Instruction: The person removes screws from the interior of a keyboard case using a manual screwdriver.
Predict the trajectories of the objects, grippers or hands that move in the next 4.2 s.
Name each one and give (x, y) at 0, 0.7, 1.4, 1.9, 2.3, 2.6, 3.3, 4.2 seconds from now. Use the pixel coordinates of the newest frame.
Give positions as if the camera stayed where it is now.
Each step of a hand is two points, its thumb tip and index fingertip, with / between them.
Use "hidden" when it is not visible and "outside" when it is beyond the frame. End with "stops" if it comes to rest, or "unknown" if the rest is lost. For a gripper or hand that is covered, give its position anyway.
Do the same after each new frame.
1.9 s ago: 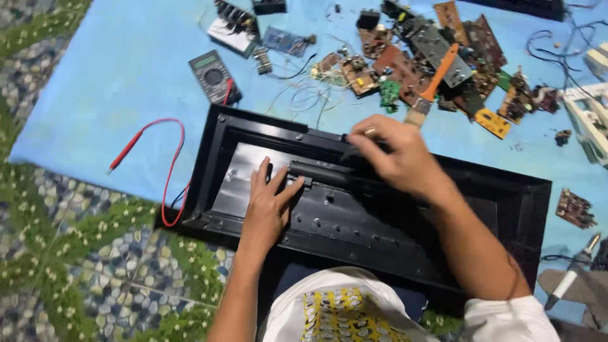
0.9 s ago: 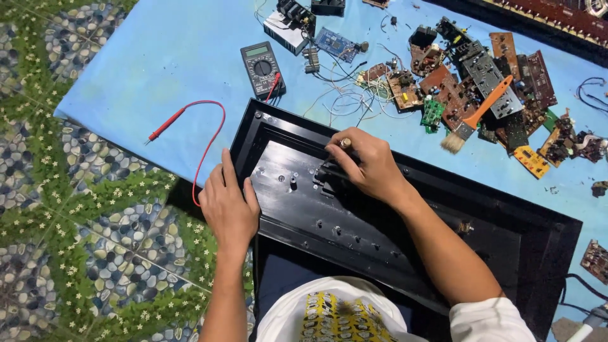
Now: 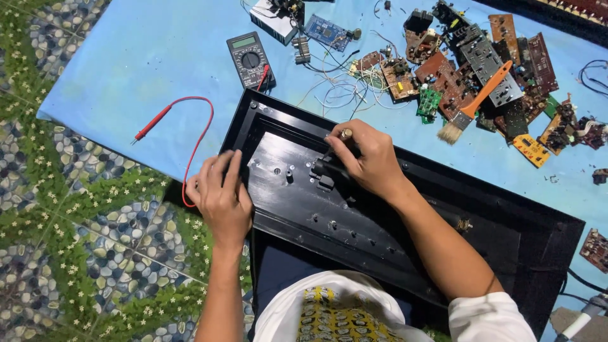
small metal screwdriver: (340, 141) (341, 140) (334, 136) (328, 150) hidden hidden hidden hidden
left hand: (238, 174)/(244, 151) (252, 178)/(261, 164) (250, 176)/(258, 166) (250, 177)/(257, 167) (249, 176)/(256, 166) (249, 174)/(257, 164) stops
right hand: (330, 135)/(334, 137) (332, 132)/(337, 135) (325, 136)/(341, 136) (330, 139)/(345, 139) (313, 139)/(322, 137) (319, 134)/(327, 131) (326, 128)/(332, 122) (319, 135)/(327, 122)

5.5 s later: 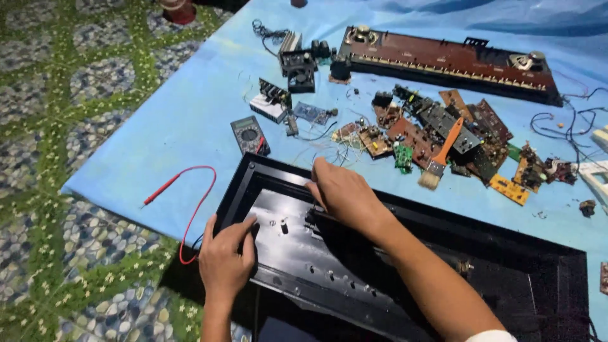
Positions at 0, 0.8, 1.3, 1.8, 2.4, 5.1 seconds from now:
left hand: (246, 234)/(251, 218) (243, 233)/(251, 217) (242, 233)/(249, 218) (241, 238)/(248, 221) (229, 242)/(237, 226) (248, 231)/(255, 216)
right hand: (309, 185)/(323, 178) (306, 188)/(315, 183) (308, 184)/(316, 180) (301, 191)/(321, 176) (317, 196)/(319, 193) outside

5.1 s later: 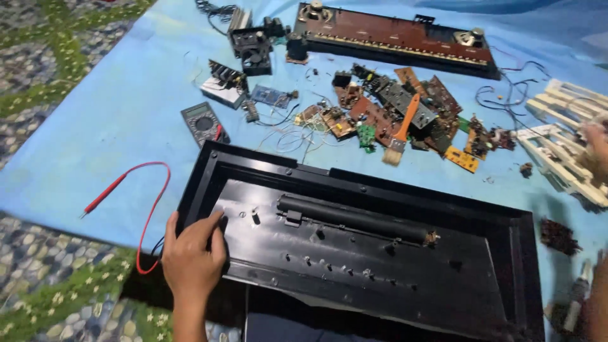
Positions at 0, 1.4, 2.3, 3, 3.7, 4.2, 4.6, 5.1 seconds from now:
small metal screwdriver: hidden (379, 147) (499, 166) (351, 150) (278, 187) (280, 187) stops
right hand: (562, 121)/(574, 109) (372, 149)/(364, 142) (495, 176)/(496, 167) (346, 152)/(341, 133) (272, 195)/(265, 179) (274, 192)/(267, 178) (273, 193)/(268, 180) (277, 193)/(277, 183)

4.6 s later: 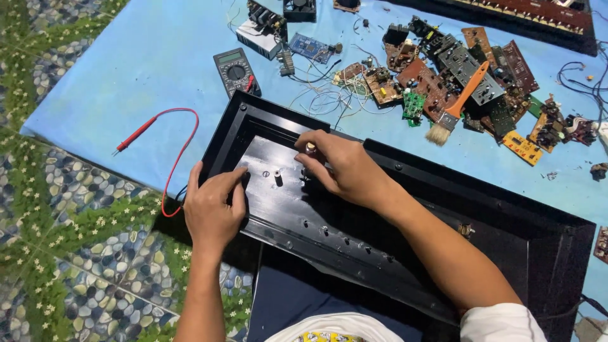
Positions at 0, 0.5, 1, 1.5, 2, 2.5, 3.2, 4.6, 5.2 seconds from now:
right hand: (301, 158)/(298, 142) (306, 158)/(307, 146) (304, 159)/(307, 149) (301, 156)/(309, 150) (304, 151)/(311, 147) (305, 163)/(305, 144) (305, 161)/(313, 146) stops

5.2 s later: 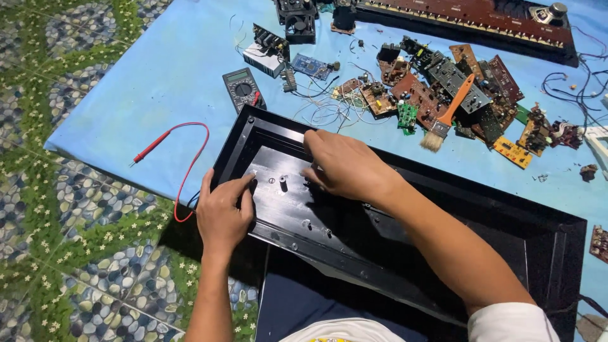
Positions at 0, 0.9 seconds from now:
right hand: (311, 166)/(316, 154) (312, 152)/(317, 146)

